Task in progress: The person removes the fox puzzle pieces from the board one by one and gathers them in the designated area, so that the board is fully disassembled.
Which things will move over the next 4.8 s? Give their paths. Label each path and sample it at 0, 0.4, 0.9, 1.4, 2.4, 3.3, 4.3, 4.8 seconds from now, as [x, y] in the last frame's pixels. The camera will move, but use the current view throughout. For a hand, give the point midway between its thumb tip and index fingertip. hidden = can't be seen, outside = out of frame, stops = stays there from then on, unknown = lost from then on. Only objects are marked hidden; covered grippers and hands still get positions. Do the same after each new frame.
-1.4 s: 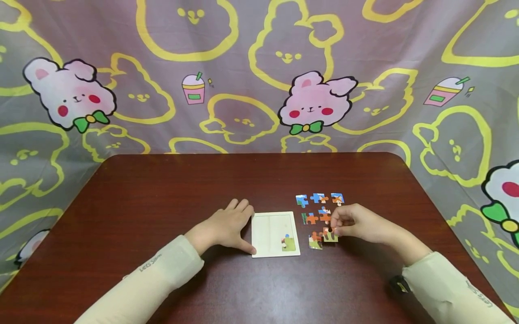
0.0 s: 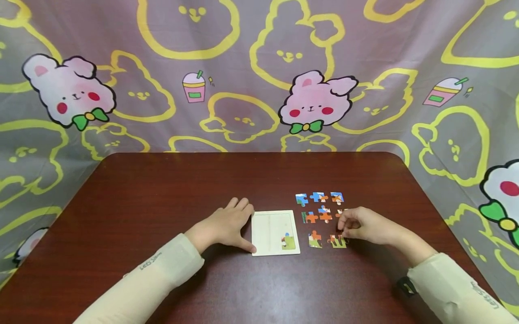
green corner puzzle piece with blue tab: [289, 242] [289, 242] [289, 242] [289, 241] [290, 241] [291, 239] [329, 227] [350, 227]
right hand: [341, 234] [322, 230] [294, 236] [289, 241] [290, 239] [290, 234] [329, 222] [350, 222]

